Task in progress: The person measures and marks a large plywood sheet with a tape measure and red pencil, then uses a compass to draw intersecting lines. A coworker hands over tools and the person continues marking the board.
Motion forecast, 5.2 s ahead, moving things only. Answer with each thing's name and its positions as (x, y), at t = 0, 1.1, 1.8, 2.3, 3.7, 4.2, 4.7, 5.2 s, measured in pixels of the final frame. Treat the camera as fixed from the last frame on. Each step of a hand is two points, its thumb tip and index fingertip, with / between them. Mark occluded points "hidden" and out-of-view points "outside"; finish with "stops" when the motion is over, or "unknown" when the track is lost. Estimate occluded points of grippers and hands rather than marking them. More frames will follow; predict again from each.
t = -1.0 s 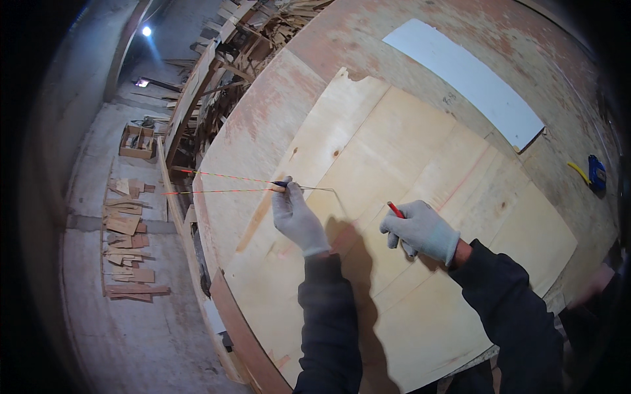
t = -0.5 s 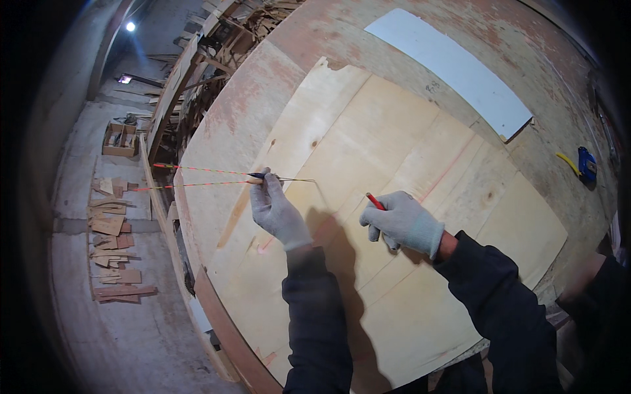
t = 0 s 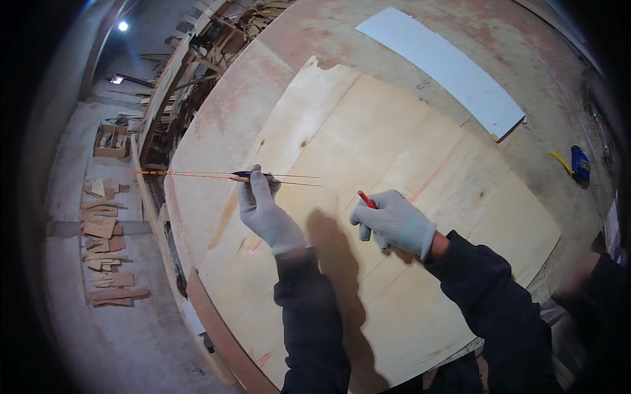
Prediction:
red pencil: (372, 206) (383, 176) (478, 201) (476, 233) stops
dark blue fishing float: (243, 174) (308, 159) (373, 214) (401, 261) (425, 250) stops
tan fishing float: (240, 179) (301, 163) (366, 210) (392, 259) (385, 260) (280, 271) (249, 287) (288, 310)
long clear plastic tube: (570, 106) (570, 106) (570, 106) hidden (594, 202) (443, 355) outside outside
left hand: (256, 175)/(258, 168) (311, 167)/(322, 156) (378, 218)/(388, 216) (399, 258)/(402, 264) (387, 250)/(394, 249) (274, 267)/(287, 262) (238, 285)/(249, 278) (282, 307)/(293, 301)
right hand: (357, 209)/(361, 227) (370, 178)/(381, 186) (471, 216)/(475, 201) (583, 208)/(587, 204) (585, 220)/(588, 212) (521, 356)/(528, 356) (496, 380)/(501, 380) (488, 334)/(470, 348)

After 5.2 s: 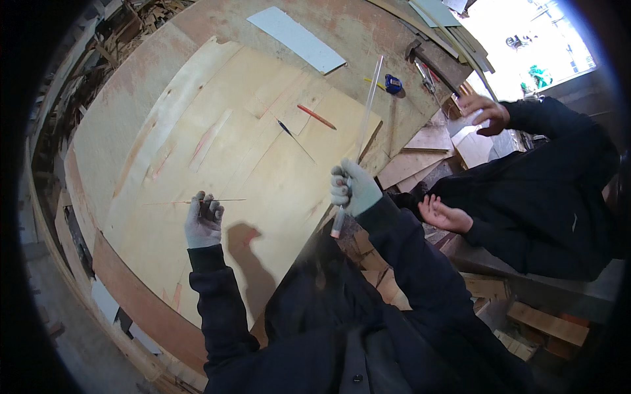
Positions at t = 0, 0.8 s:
tan fishing float: (197, 202) (233, 185)
left hand: (192, 198)/(201, 194) (234, 181)/(242, 177)

